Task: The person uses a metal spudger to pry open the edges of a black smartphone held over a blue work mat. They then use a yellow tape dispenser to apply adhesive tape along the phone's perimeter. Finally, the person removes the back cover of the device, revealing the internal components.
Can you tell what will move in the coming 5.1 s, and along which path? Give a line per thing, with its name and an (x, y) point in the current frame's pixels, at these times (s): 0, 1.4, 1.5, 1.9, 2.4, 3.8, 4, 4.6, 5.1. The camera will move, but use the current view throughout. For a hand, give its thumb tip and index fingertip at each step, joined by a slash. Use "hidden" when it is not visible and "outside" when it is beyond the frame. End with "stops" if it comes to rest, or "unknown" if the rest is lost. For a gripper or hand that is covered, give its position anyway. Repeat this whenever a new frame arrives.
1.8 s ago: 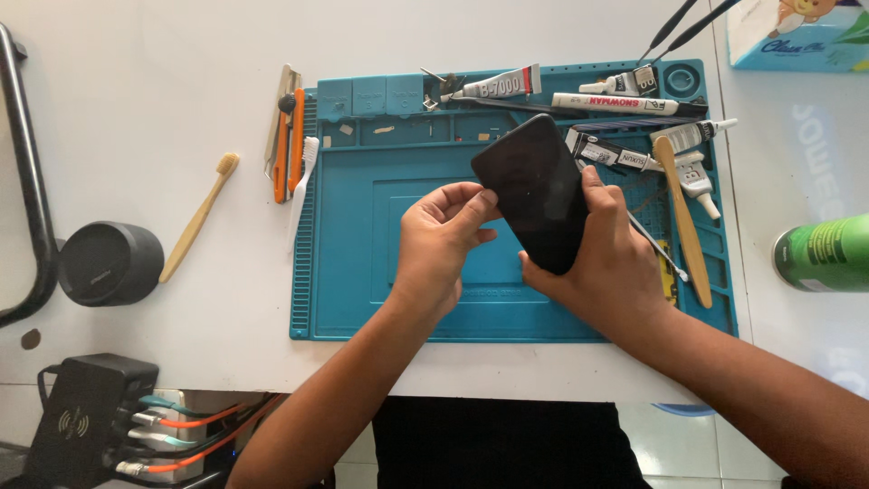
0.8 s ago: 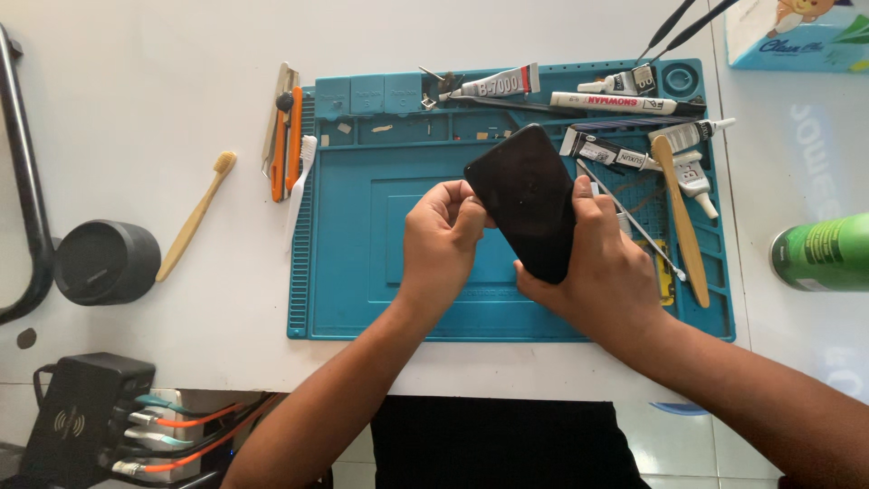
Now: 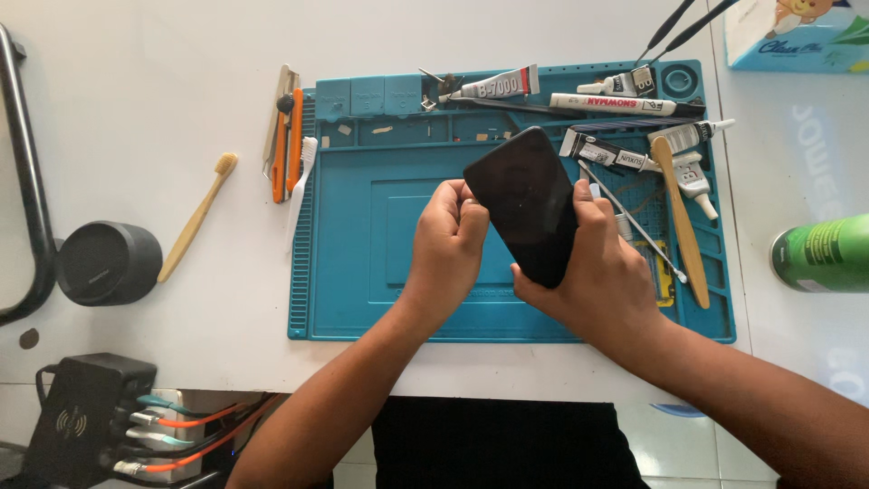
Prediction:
black smartphone: (525, 204) (542, 193) (542, 193) (536, 198) (528, 205) (549, 202) (547, 201) (543, 204) (540, 207)
left hand: (476, 205)/(486, 209) (491, 193)/(490, 187) (489, 194)/(489, 186) (484, 199)/(489, 197) (479, 200)/(487, 207) (487, 204)/(496, 198) stops
right hand: (521, 274)/(581, 188) (528, 263)/(598, 181) (529, 263)/(596, 184) (527, 264)/(591, 188) (522, 269)/(586, 190) (531, 283)/(608, 187) (531, 284)/(605, 188) (534, 281)/(604, 190) (532, 286)/(595, 198)

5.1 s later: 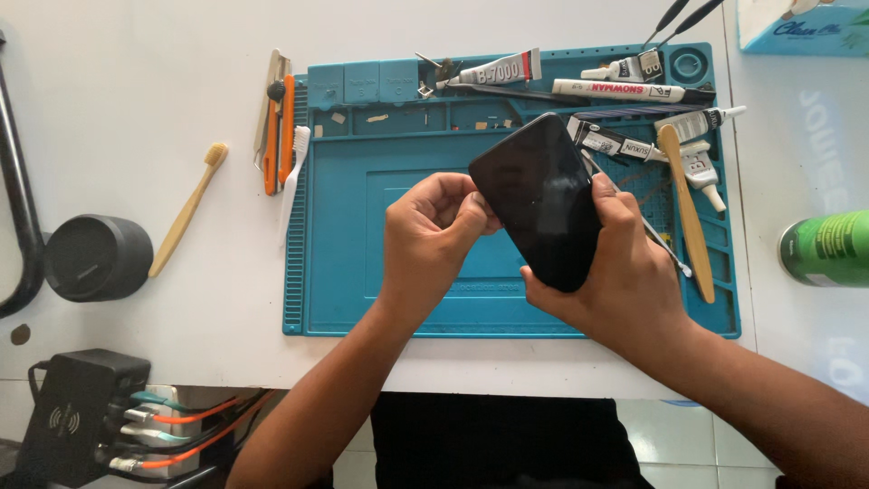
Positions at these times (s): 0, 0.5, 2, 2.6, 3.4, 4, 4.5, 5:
black smartphone: (540, 200) (536, 203) (541, 200) (536, 204) (537, 202) (551, 197) (498, 227) (510, 242)
left hand: (483, 197)/(491, 194) (481, 196)/(489, 195) (484, 200)/(489, 197) (483, 201)/(485, 205) (480, 202)/(488, 197) (554, 257)/(509, 132) (509, 229)/(470, 111) (531, 246)/(497, 132)
right hand: (533, 280)/(599, 189) (528, 280)/(598, 191) (535, 276)/(600, 189) (536, 276)/(597, 197) (529, 283)/(596, 198) (536, 286)/(571, 177) (574, 219)/(558, 201) (544, 253)/(554, 228)

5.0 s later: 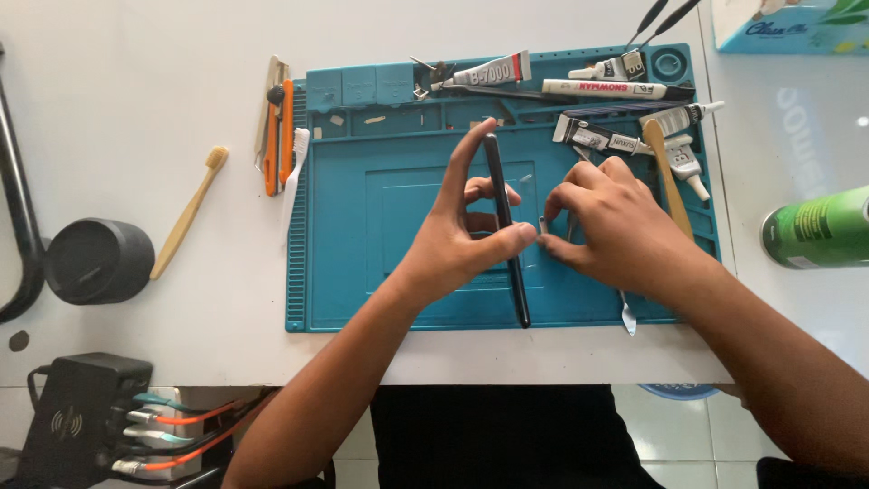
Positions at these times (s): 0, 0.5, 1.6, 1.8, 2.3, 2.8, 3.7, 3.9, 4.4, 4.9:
black smartphone: (508, 230) (512, 229) (516, 244) (517, 244) (515, 244) (516, 244) (520, 246) stops
small metal pin tool: (543, 228) (544, 230) (551, 145) (538, 154) (523, 161) (524, 170) (531, 179) (539, 186) (545, 184) hidden
left hand: (528, 232)/(493, 125) (533, 229)/(496, 128) (533, 232)/(506, 148) (535, 231)/(511, 151) (534, 229)/(511, 153) (538, 230)/(516, 154) (545, 238)/(520, 158) (552, 241)/(522, 158) stops
right hand: (540, 244)/(548, 221) (547, 239)/(555, 225) (556, 151)/(552, 138) (538, 167)/(540, 124) (532, 174)/(532, 158) (531, 186)/(532, 175) (535, 187)/(536, 170) (544, 186)/(557, 188) (556, 178)/(595, 204) (558, 183)/(596, 207)

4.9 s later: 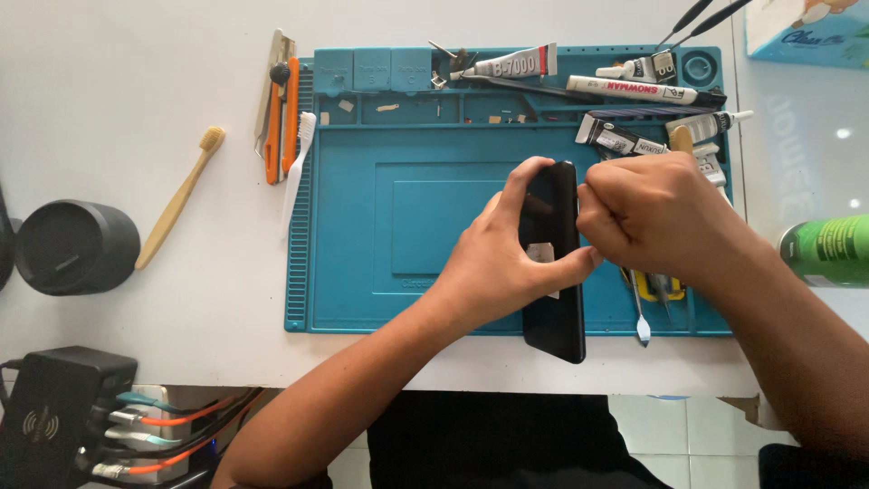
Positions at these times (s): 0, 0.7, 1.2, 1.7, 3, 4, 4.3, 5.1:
black smartphone: (554, 259) (539, 247) (517, 206) (556, 160) (546, 166) (531, 176) stops
left hand: (594, 255)/(558, 167) (567, 246)/(521, 134) (551, 233)/(456, 111) (477, 168)/(480, 135) (481, 167)/(482, 166) (478, 176)/(486, 175) (477, 178)/(487, 176) (476, 187)/(488, 184)
right hand: (590, 190)/(630, 218) (577, 194)/(577, 183) (541, 299)/(541, 178) (540, 247)/(606, 128) (544, 239)/(610, 136) (530, 246)/(589, 156) (528, 244)/(588, 159) (525, 243)/(587, 163)

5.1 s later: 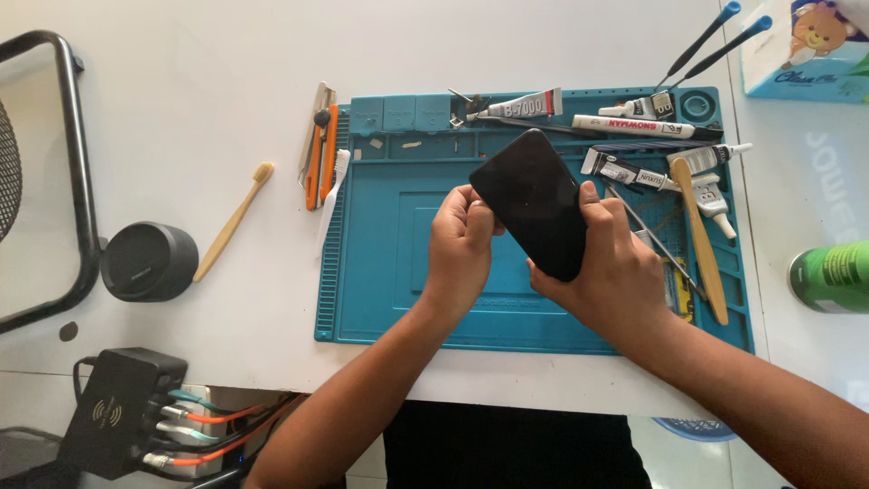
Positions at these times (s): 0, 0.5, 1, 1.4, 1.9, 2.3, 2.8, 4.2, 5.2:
black smartphone: (534, 202) (533, 202) (546, 196) (546, 196) (544, 198) (542, 199) (540, 202) (550, 211) (511, 237)
left hand: (486, 212)/(497, 209) (489, 213)/(504, 204) (480, 201)/(486, 196) (487, 200)/(495, 193) (492, 200)/(495, 197) (491, 202)/(495, 201) (486, 209)/(493, 207) (523, 229)/(499, 171) (524, 211)/(492, 147)
right hand: (533, 263)/(585, 190) (534, 261)/(587, 191) (533, 257)/(594, 186) (538, 260)/(599, 178) (535, 261)/(599, 181) (539, 264)/(598, 184) (538, 268)/(592, 187) (542, 293)/(569, 193) (663, 185)/(646, 177)

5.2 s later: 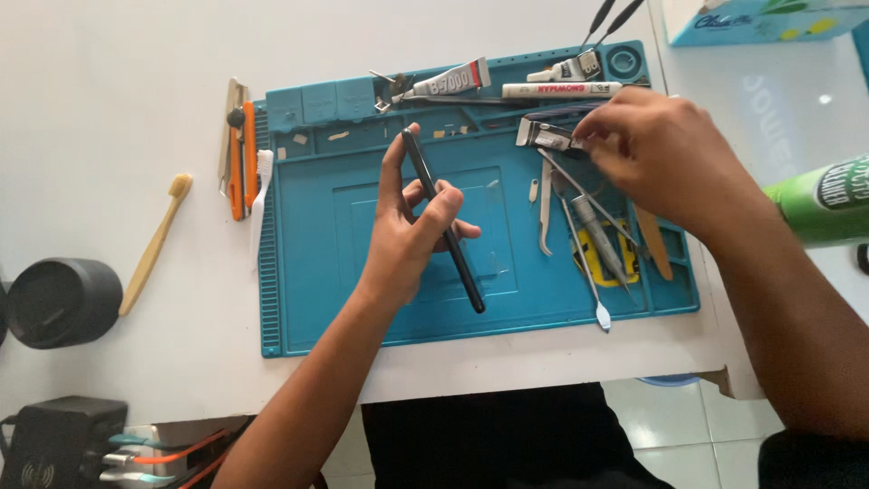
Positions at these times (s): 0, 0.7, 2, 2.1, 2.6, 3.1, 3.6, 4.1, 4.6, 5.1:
black smartphone: (444, 221) (453, 224) (458, 225) (459, 225) (460, 226) (460, 228) (481, 253) stops
small metal pin tool: hidden hidden hidden hidden hidden hidden (469, 158) (465, 167) (463, 169) (475, 178)
left hand: (451, 193)/(413, 128) (465, 196)/(428, 133) (469, 195)/(425, 137) (468, 196)/(426, 137) (469, 192)/(425, 136) (474, 202)/(431, 138) (496, 232)/(467, 154) stops
right hand: (592, 148)/(577, 141) (565, 213)/(566, 207) (572, 159)/(573, 157) (570, 158)/(573, 156) (563, 165)/(568, 163) (561, 147)/(568, 147) (484, 164)/(471, 142) (480, 168)/(477, 159) (476, 175)/(474, 174) (479, 176)/(493, 189)

